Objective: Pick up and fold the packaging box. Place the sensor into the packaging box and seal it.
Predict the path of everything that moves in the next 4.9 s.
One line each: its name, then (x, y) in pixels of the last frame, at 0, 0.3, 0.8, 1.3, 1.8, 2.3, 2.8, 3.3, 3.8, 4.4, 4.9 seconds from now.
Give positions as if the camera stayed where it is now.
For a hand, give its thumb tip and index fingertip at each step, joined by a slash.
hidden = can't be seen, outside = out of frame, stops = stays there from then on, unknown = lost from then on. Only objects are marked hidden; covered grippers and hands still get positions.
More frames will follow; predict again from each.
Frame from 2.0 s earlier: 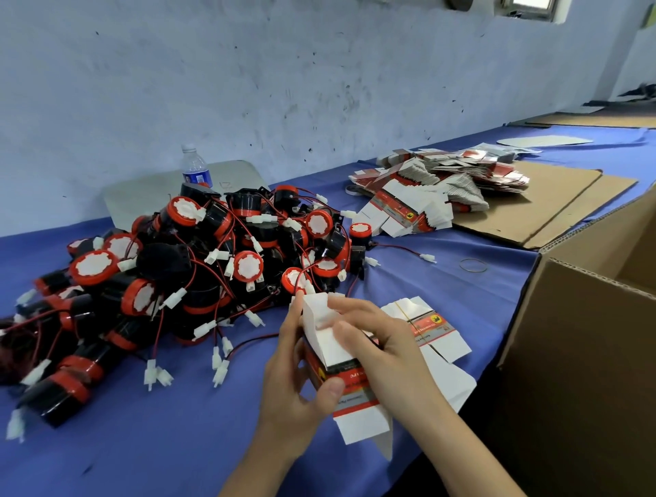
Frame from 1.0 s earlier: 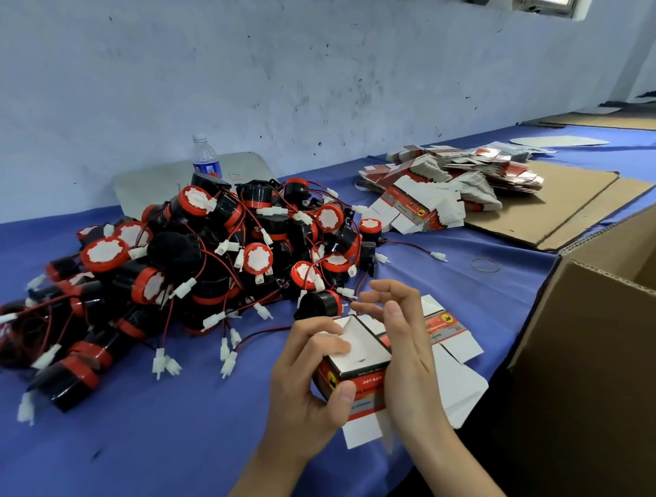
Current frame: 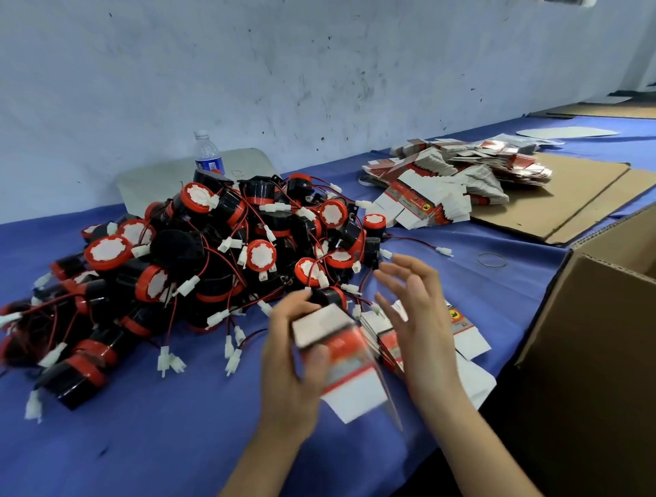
red and white packaging box: (338, 361) (262, 315) (246, 291) (275, 293) (297, 302) (287, 319) stops
black and red wired sensor: (328, 298) (325, 303) (358, 270) (353, 245) (307, 298) (287, 322) (296, 326) (293, 336) stops
left hand: (331, 334)/(316, 294) (209, 306)/(246, 289) (207, 307)/(239, 284) (246, 308)/(277, 292) (275, 314)/(289, 295) (298, 331)/(300, 290) (302, 332)/(307, 309) (304, 328)/(282, 287) (290, 331)/(244, 281) (291, 329)/(243, 283) (292, 326)/(243, 289)
right hand: (399, 275)/(385, 263) (328, 324)/(326, 283) (329, 287)/(353, 253) (328, 279)/(369, 206) (317, 318)/(295, 262) (309, 326)/(284, 305) (332, 297)/(331, 297) (334, 321)/(323, 319) (346, 305)/(337, 301) (311, 293)/(303, 287) (314, 306)/(301, 307)

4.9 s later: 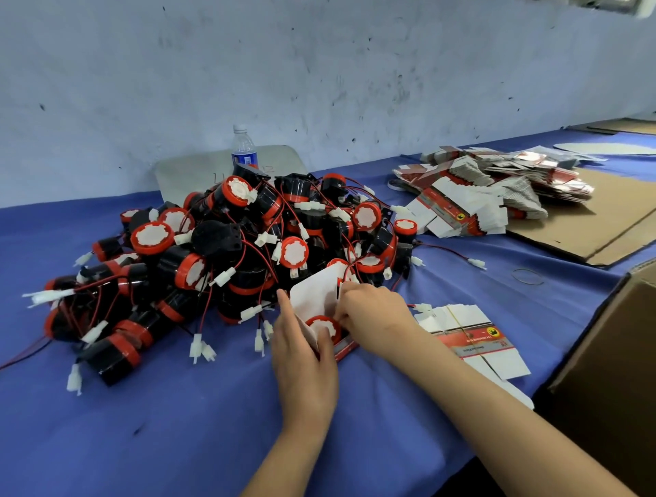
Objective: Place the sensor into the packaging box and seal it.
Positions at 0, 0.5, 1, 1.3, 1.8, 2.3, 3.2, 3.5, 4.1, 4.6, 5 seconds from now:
red and white packaging box: (324, 319) (328, 315) (341, 323) (344, 323) (358, 333) (356, 343) (352, 344) (351, 344) (353, 345) stops
black and red wired sensor: (323, 331) (330, 334) (338, 331) hidden hidden hidden hidden hidden hidden hidden hidden
left hand: (324, 326)/(279, 285) (329, 337)/(330, 326) (338, 345)/(338, 316) (339, 347)/(352, 310) (375, 355)/(367, 338) (367, 353)/(367, 344) (327, 323)/(335, 315) (328, 323)/(336, 320) (334, 322)/(343, 320) (332, 333)/(343, 327) (325, 345)/(334, 324)
right hand: (345, 307)/(331, 307) (343, 335)/(355, 349) (369, 355)/(355, 320) (366, 342)/(360, 331) (352, 281)/(336, 291) (351, 312)/(335, 296) (345, 328)/(332, 313) (345, 329)/(335, 317) (352, 331)/(348, 329) (355, 343)/(342, 330) (360, 350)/(341, 327)

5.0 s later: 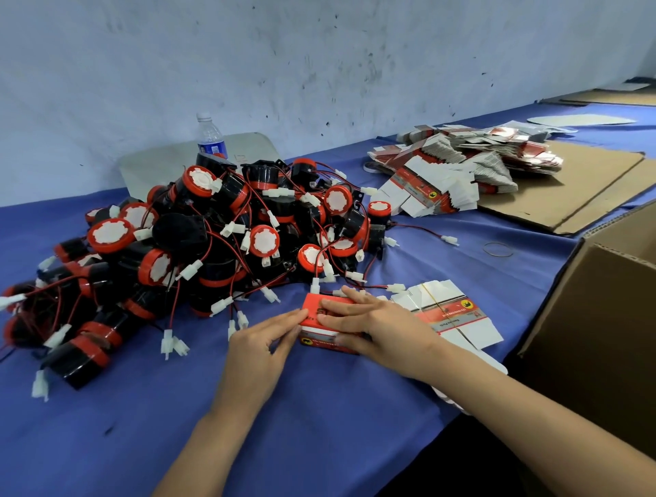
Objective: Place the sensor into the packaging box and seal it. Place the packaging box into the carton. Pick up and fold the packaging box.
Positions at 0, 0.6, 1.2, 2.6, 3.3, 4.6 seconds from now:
red and white packaging box: (328, 324) (331, 324) (318, 337) hidden hidden hidden
red and white packaging box: (449, 321) (449, 321) (449, 321) (438, 329) (442, 330) (337, 318)
left hand: (297, 330)/(305, 309) (295, 349)/(302, 311) (325, 358)/(307, 313) (306, 340)/(317, 304) (404, 376)/(422, 333) (343, 327)/(330, 273)
right hand: (332, 332)/(313, 312) (350, 337)/(318, 309) (318, 357)/(310, 311) (404, 352)/(417, 338) (439, 335)/(408, 317) (338, 323)/(370, 270)

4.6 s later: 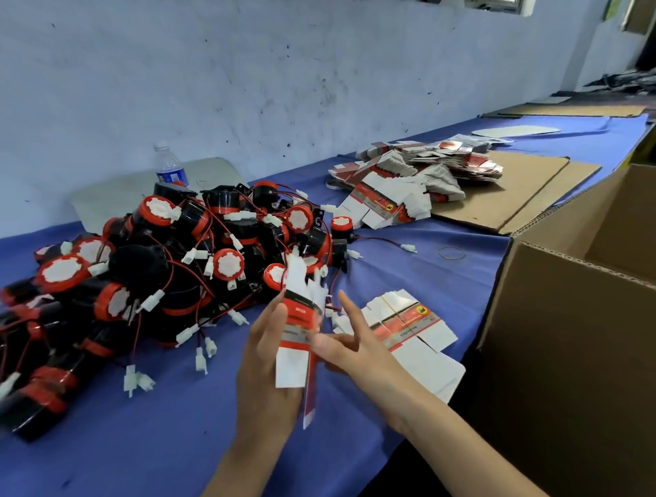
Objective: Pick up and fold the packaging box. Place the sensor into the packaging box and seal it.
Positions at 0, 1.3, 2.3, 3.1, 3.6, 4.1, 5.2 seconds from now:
red and white packaging box: (298, 333) (315, 363) (327, 370) (311, 364) (307, 356) (276, 329) (274, 325)
black and red wired sensor: (276, 276) (276, 276) (276, 276) (276, 276) (276, 276) (273, 271) (282, 319)
left hand: (306, 341)/(287, 290) (312, 346)/(267, 286) (323, 359)/(322, 336) (262, 325)/(277, 304) (288, 323)/(282, 309) (293, 334)/(257, 303) (307, 350)/(272, 319)
right hand: (299, 337)/(330, 284) (313, 325)/(320, 341) (353, 295)/(336, 288) (307, 325)/(296, 329) (315, 313)/(313, 325) (279, 270)/(264, 253) (275, 326)/(271, 302)

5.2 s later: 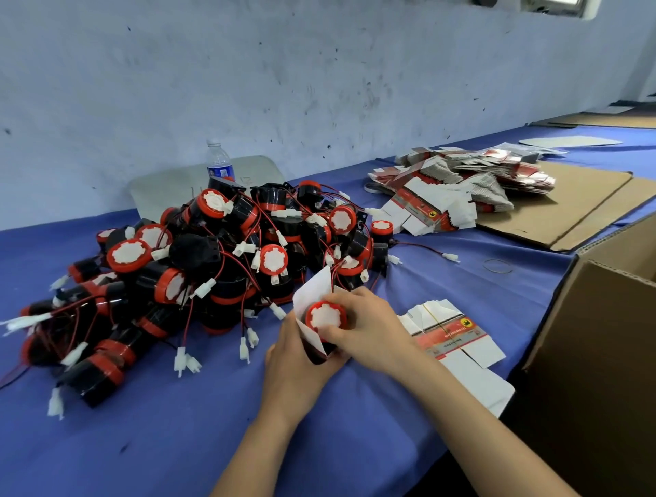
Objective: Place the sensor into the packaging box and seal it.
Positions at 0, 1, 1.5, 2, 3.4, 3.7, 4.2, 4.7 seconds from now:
red and white packaging box: (320, 323) (340, 319) (337, 319) (332, 319) (317, 313) stops
black and red wired sensor: (326, 318) (333, 330) (330, 329) (329, 327) (310, 326) (308, 326) (311, 326) hidden
left hand: (348, 351)/(315, 317) (348, 347)/(347, 333) (342, 347)/(325, 337) (341, 339)/(325, 295) (336, 337)/(344, 329) (335, 336)/(342, 334) (315, 335)/(313, 307) (329, 348)/(333, 320)
right hand: (319, 324)/(315, 300) (372, 286)/(366, 284) (345, 262)/(343, 265) (360, 294)/(355, 302) (342, 310)/(349, 308) (343, 311)/(338, 316) (325, 329)/(327, 316) (341, 347)/(333, 335)

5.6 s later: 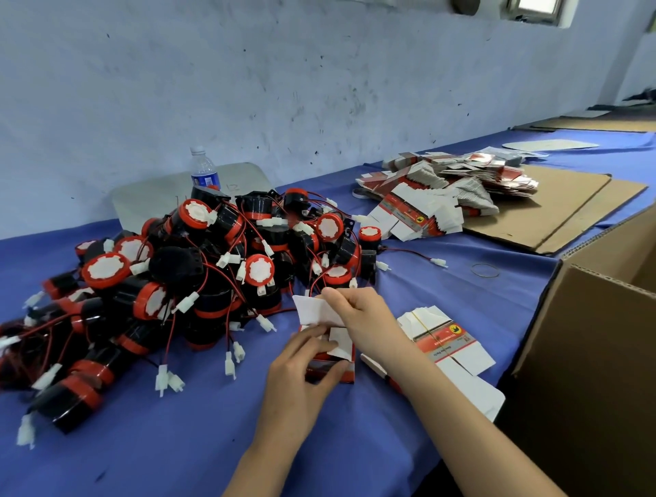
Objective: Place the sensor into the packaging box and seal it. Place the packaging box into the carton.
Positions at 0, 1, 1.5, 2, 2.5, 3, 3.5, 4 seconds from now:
red and white packaging box: (328, 343) (319, 354) (320, 353) (322, 352) (313, 355) (500, 255) hidden hidden
left hand: (343, 361)/(339, 348) (300, 348)/(309, 336) (300, 350)/(306, 335) (294, 365)/(304, 339) (310, 378)/(298, 333) (285, 351)/(266, 307) (277, 347)/(277, 317) (299, 360)/(312, 336)
right hand: (323, 288)/(343, 321) (314, 345)/(304, 323) (319, 347)/(305, 325) (334, 364)/(307, 330) (309, 377)/(304, 329) (534, 260)/(465, 256) (436, 328)/(432, 269) (414, 393)/(404, 349)

